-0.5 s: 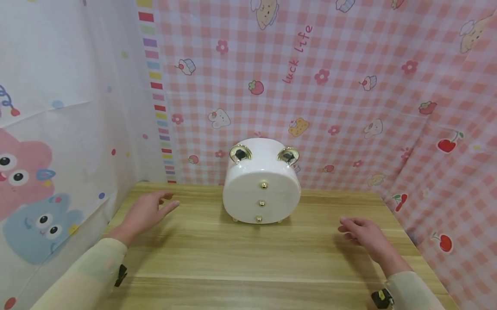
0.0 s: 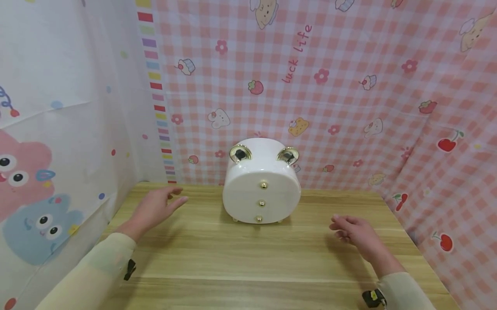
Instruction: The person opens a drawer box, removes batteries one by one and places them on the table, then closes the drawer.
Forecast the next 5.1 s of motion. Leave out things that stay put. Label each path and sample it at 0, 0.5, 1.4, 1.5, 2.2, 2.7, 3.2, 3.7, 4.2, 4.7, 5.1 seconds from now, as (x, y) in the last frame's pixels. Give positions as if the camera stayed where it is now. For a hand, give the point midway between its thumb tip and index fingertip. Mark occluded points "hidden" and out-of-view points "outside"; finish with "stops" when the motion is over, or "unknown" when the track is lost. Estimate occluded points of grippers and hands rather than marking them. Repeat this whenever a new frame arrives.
left hand: (186, 192) (195, 187) (209, 177) (211, 176) (223, 170) (228, 164) (230, 158) (235, 155) (240, 154) stops
right hand: (328, 215) (325, 212) (314, 210) (312, 211) (304, 210) (294, 210) (289, 209) (282, 207) (274, 205) (268, 200) (264, 197)

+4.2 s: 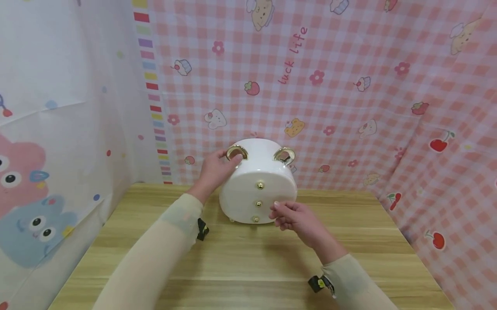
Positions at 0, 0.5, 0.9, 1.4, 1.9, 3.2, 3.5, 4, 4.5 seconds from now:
right hand: (270, 205) (264, 200) (260, 197) (258, 192) (255, 188) stops

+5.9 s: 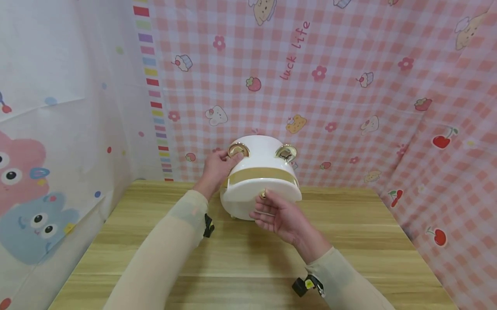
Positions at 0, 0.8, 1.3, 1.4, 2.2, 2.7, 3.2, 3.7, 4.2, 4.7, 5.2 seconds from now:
white top drawer with gold knob: (262, 187) (263, 190) (262, 192) (263, 192) (263, 195) (262, 196) stops
right hand: (260, 193) (259, 198) (259, 201) (259, 202) (259, 207) (259, 209) (259, 209) (260, 211) (260, 213) (261, 214) (263, 225)

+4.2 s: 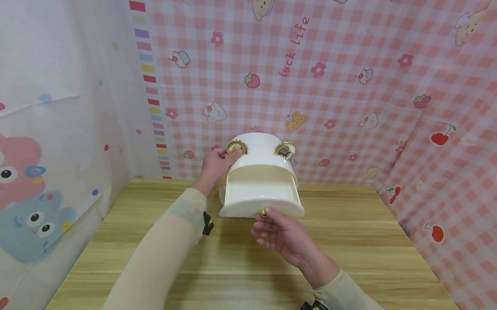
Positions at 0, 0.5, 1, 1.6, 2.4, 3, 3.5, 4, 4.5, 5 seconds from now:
right hand: (259, 211) (260, 212) (262, 223) (269, 176) (263, 199) (265, 204) (259, 206) (255, 208) (255, 208) (270, 204)

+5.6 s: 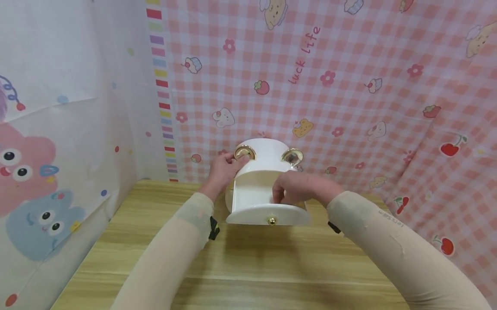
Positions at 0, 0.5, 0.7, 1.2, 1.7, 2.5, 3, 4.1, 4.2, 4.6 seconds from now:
blue and black battery: hidden hidden hidden (280, 201) (281, 200) (281, 199) (282, 194) (326, 188) (327, 190) (328, 202)
right hand: (279, 204) (276, 206) (278, 206) (278, 205) (280, 200) (278, 200) (278, 194) (318, 185) (319, 187) (319, 202)

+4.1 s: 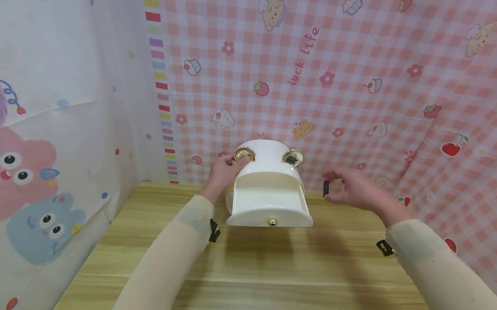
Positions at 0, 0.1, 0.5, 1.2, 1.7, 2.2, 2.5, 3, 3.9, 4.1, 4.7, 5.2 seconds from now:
blue and black battery: (326, 189) (327, 191) (328, 203) (321, 219) (318, 226) (317, 228) stops
right hand: (319, 185) (319, 188) (320, 203) (314, 219) (312, 225) (313, 228) (313, 228) (312, 228) (312, 228) (311, 228) (314, 198) (290, 192)

